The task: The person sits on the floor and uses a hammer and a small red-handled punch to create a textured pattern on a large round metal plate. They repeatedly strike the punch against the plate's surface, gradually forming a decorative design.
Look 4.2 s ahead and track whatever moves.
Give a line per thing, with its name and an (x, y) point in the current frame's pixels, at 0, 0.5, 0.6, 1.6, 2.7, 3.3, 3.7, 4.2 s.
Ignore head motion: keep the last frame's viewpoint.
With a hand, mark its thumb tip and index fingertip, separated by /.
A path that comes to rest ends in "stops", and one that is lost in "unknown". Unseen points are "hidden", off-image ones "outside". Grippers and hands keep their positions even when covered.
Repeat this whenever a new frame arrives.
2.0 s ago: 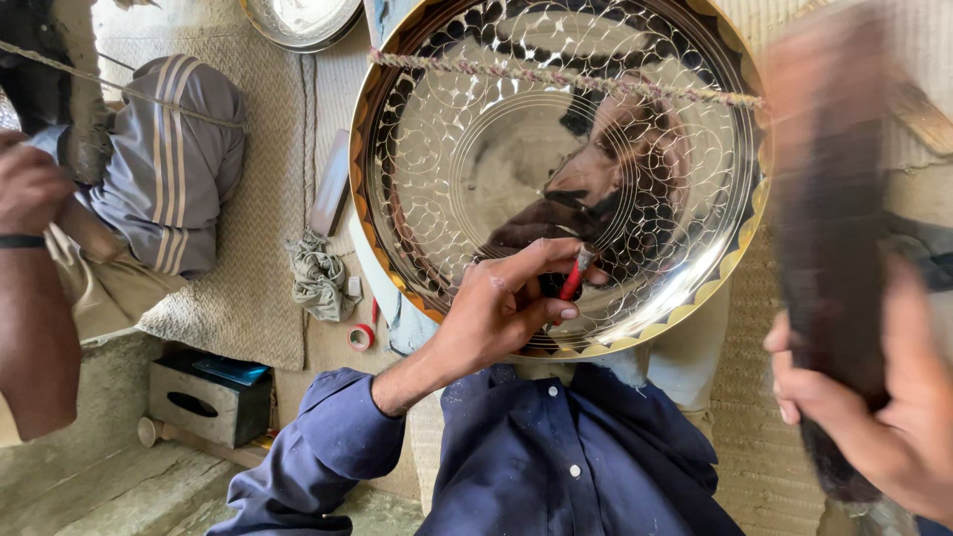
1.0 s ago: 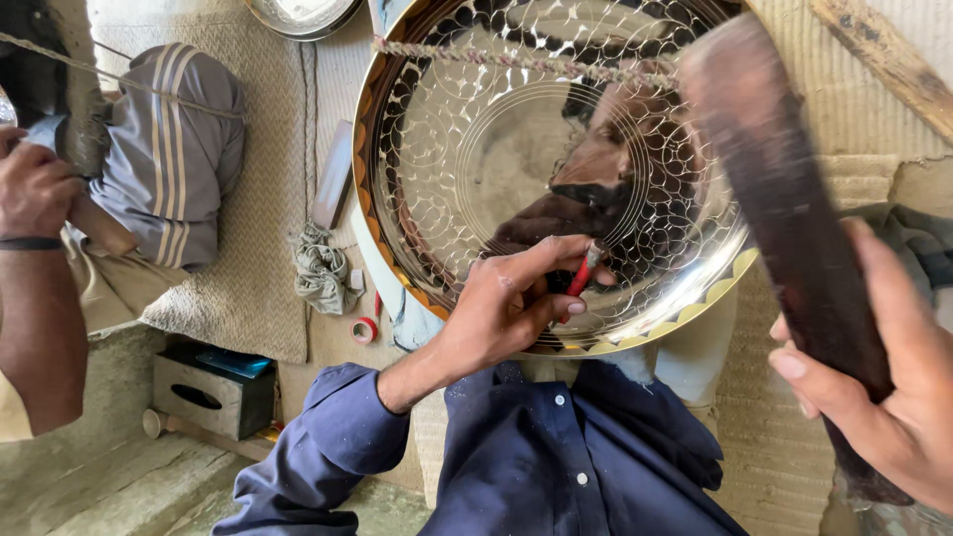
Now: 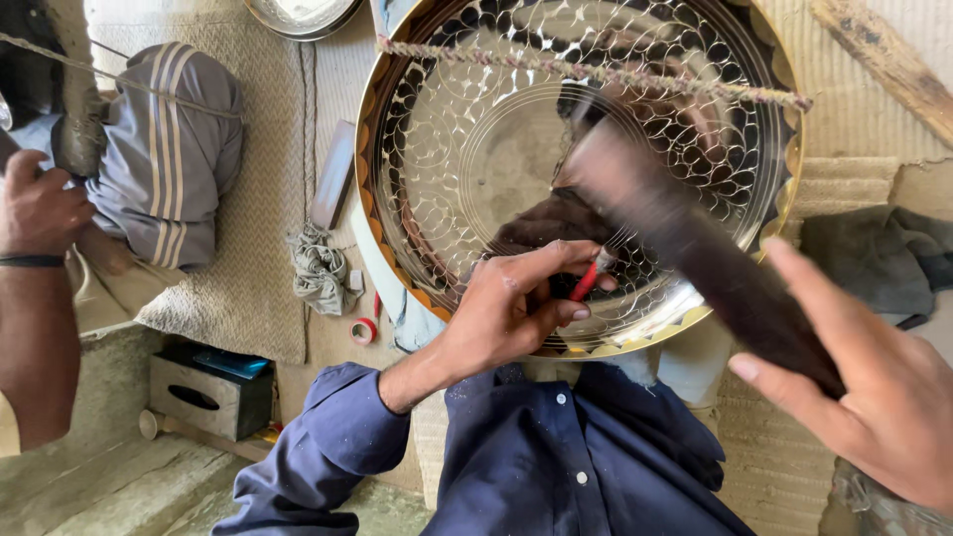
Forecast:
dark wooden mallet bar: (712, 265) (728, 247) (717, 249) (823, 227) (834, 355) (841, 429) (809, 269) (649, 276)
small red-handled punch: (590, 277) (587, 273) (588, 276) (590, 276) (571, 268) (575, 293) (572, 300) (567, 300)
large round patterned metal plate: (578, 155) (578, 150) (580, 152) (575, 147) (557, 174) (551, 192) stops
left hand: (580, 311)/(600, 242) (579, 309)/(597, 243) (577, 310)/(596, 244) (573, 304)/(605, 244) (564, 303)/(575, 244) (565, 314)/(594, 274) (564, 319)/(589, 282) (564, 321)/(592, 284)
right hand: (749, 363)/(788, 244) (749, 355)/(786, 242) (746, 358)/(785, 241) (757, 350)/(793, 227) (730, 361)/(818, 330) (777, 396)/(796, 393) (716, 339)/(780, 286) (711, 330)/(750, 286)

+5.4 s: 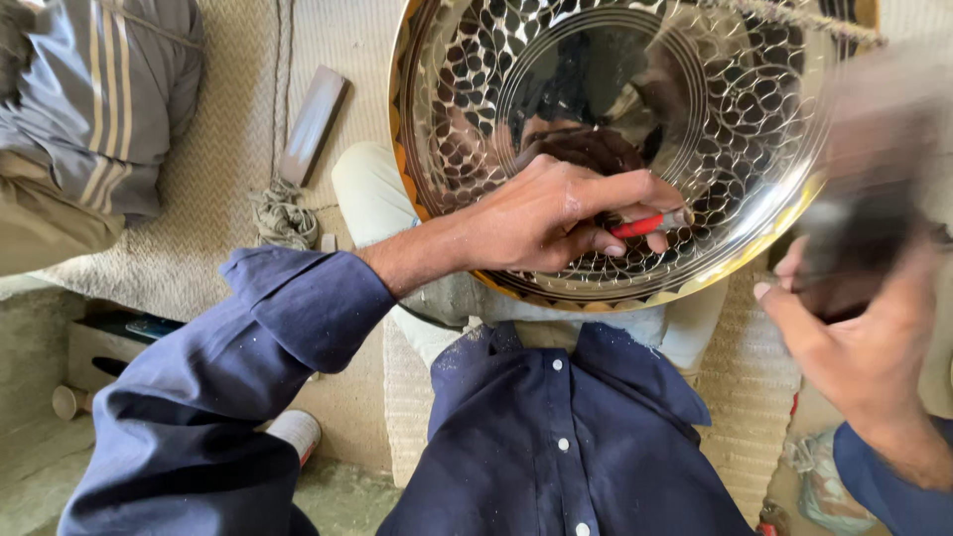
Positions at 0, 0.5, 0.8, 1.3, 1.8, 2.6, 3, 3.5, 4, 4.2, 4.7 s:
dark wooden mallet bar: (871, 186) (900, 182) (753, 227) (834, 234) (806, 243) (806, 261) (848, 260) (919, 344) (849, 209) (908, 318) (897, 179)
small red-handled punch: (645, 225) (647, 218) (639, 224) (644, 232) (646, 233) (641, 196) (628, 171) (631, 206) (632, 199) stops
left hand: (623, 249)/(680, 195) (620, 242)/(686, 187) (616, 248)/(680, 199) (618, 247)/(679, 211) (620, 248)/(685, 211) (627, 218)/(678, 187) (615, 211)/(649, 137) (608, 236)/(664, 182) (619, 228)/(660, 169) stops
right hand: (778, 267)/(832, 221) (792, 282)/(865, 220) (804, 283)/(868, 226) (819, 307)/(869, 244) (830, 306)/(872, 227) (808, 305)/(886, 260) (714, 291)/(782, 273) (837, 313)/(877, 312) (829, 287)/(875, 271) (842, 300)/(866, 276) (785, 254)/(848, 201)

